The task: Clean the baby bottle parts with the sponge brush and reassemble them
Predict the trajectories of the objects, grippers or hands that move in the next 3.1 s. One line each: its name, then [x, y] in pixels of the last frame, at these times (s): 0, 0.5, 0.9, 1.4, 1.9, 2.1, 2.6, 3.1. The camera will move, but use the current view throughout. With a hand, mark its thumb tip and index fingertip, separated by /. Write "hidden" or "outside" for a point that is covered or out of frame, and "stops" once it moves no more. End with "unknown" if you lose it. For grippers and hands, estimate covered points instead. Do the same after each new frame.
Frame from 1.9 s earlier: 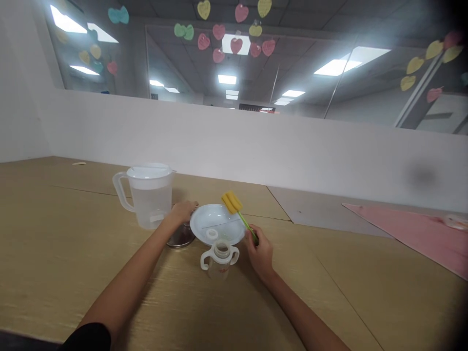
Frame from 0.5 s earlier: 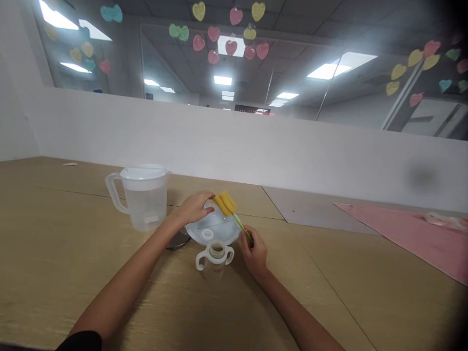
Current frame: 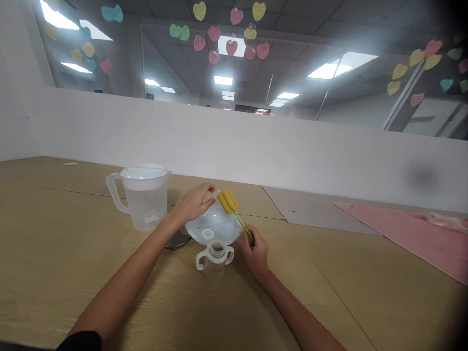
yellow sponge brush with green handle: [236, 214] [234, 216] [233, 217] [234, 216] [235, 215] [234, 216] [232, 217] [227, 222]
white bottle collar ring: [208, 234] [208, 234] [208, 234] [208, 234] [211, 230] [213, 208] [213, 197] [212, 201]
clear silicone nipple: [216, 194] [193, 214] [176, 229] [176, 234] stops
left hand: [215, 197]/[216, 190] [187, 214]/[180, 211] [174, 228]/[175, 223] [194, 215]/[198, 214] [207, 230]/[209, 227] [214, 210]/[214, 208] [213, 201]/[217, 192] [220, 200]/[210, 200]

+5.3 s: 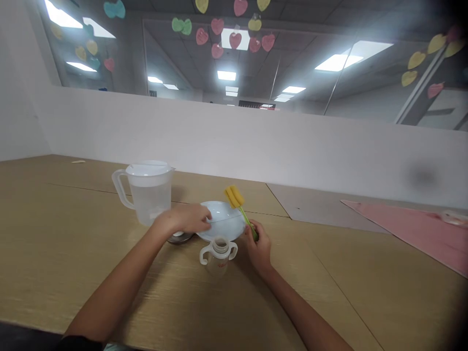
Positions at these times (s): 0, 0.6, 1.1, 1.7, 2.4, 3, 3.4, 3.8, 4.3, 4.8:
yellow sponge brush with green handle: [242, 210] [259, 207] [228, 216] [225, 223] [223, 222] [232, 214] [243, 219] [237, 214] stops
clear baby bottle with white handles: [219, 256] [226, 232] [199, 191] [198, 192] [209, 197] [189, 188] [211, 200] [228, 260] [224, 260] [223, 259]
thin wire straw brush: [216, 222] [216, 222] [216, 222] [216, 222] [216, 222] [216, 222] [216, 222] [220, 224] [224, 225] [228, 226]
left hand: [210, 226]/[208, 224] [220, 243]/[237, 224] [202, 199]/[213, 187] [204, 196]/[215, 197] [216, 205]/[227, 206] [200, 193]/[210, 192] [219, 211]/[223, 187] [242, 265]/[247, 235] [239, 259]/[244, 235] [227, 228]/[228, 229]
right hand: [248, 226]/[247, 221] [255, 226]/[258, 219] [239, 240]/[232, 231] [237, 243]/[227, 235] [239, 238]/[230, 228] [248, 232]/[243, 223] [253, 229]/[251, 223] [242, 237]/[241, 234] [248, 226]/[243, 228] [248, 226]/[242, 229]

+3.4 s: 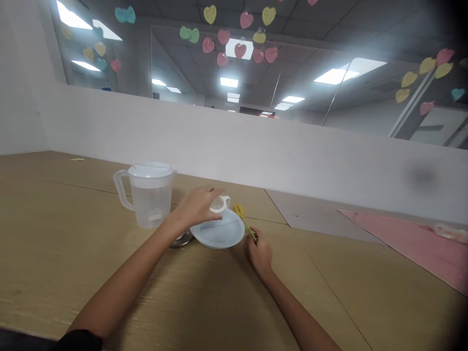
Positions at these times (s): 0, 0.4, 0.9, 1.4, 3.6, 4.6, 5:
clear baby bottle with white handles: [213, 203] [229, 263] [226, 264] stops
clear bottle straw with white weight: [173, 224] [173, 224] [173, 224] [173, 224] hidden [212, 217] [212, 219]
thin wire straw brush: [216, 226] [220, 228] [224, 229] [227, 230] [234, 236] [226, 242] [225, 242]
left hand: [220, 214]/[225, 191] [242, 269]/[247, 240] [239, 263]/[244, 240] [226, 232]/[227, 233] [191, 214]/[188, 209] [210, 211]/[210, 217] [210, 214]/[210, 220]
right hand: [252, 234]/[250, 227] [240, 242]/[240, 238] [247, 230]/[242, 232] [247, 231]/[241, 234] [241, 246]/[234, 242] [235, 265]/[226, 261] [238, 269]/[229, 264]

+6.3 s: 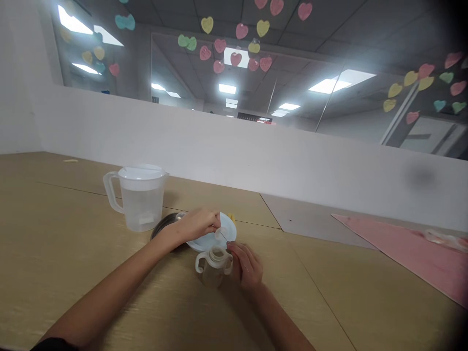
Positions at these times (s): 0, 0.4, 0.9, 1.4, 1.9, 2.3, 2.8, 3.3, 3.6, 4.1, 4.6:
clear bottle straw with white weight: [217, 232] [221, 231] [220, 227] [227, 213] [220, 227] [211, 222] [209, 223] [206, 221] [210, 232] [217, 214] [226, 229]
thin wire straw brush: [227, 243] [226, 239] [228, 240] [227, 243] [229, 242] [225, 242] [225, 241] [229, 239] [230, 234] stops
left hand: [216, 227]/[213, 234] [217, 226]/[213, 233] [219, 227]/[218, 231] [224, 232]/[227, 236] [221, 228]/[224, 230] [215, 224]/[217, 224] [212, 221]/[215, 221] [206, 219]/[207, 221] [206, 235]/[209, 236] [224, 211]/[223, 216] [230, 224]/[232, 228]
right hand: [236, 252]/[226, 246] [231, 249]/[224, 242] [232, 257]/[225, 247] [225, 256]/[220, 248] [232, 253]/[226, 249] [230, 255]/[224, 254] [233, 254]/[227, 253] [240, 251]/[234, 252] [241, 238]/[237, 241] [238, 233]/[233, 239] [236, 234]/[232, 238]

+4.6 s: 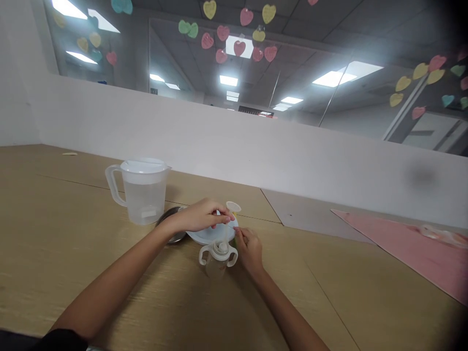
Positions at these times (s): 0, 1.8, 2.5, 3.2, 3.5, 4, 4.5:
white bottle collar ring: [168, 228] [168, 228] [240, 242] [237, 241] [241, 238] [239, 242] [236, 243]
clear bottle straw with white weight: [228, 223] [213, 263] stops
left hand: [231, 219]/[233, 222] [173, 225]/[178, 220] [236, 235]/[240, 239] [233, 231]/[240, 235] [238, 243]/[241, 233] [237, 236]/[236, 237] [232, 239]/[238, 233]
right hand: [237, 229]/[232, 232] [245, 226]/[238, 228] [233, 246]/[244, 227] [228, 246]/[242, 229] [233, 243]/[245, 228] [232, 247]/[243, 229] [229, 247]/[239, 231]

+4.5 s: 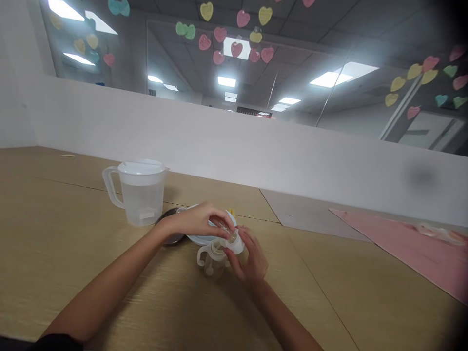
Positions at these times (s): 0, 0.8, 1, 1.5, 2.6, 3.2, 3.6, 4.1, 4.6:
white bottle collar ring: [235, 243] [243, 238] [241, 241] [236, 238] [223, 247] stops
clear silicone nipple: [232, 236] [239, 229] [239, 233] [235, 231] [224, 240] stops
left hand: [231, 239]/[237, 233] [239, 249]/[245, 226] [238, 237]/[242, 231] [209, 237]/[222, 233] [211, 260]/[215, 248] stops
right hand: [228, 247]/[238, 231] [235, 240]/[246, 230] [230, 242]/[244, 232] [234, 243]/[240, 228] [233, 248]/[231, 241] [226, 262]/[220, 255] [233, 248]/[233, 236] [221, 247]/[227, 230] [221, 250]/[224, 234]

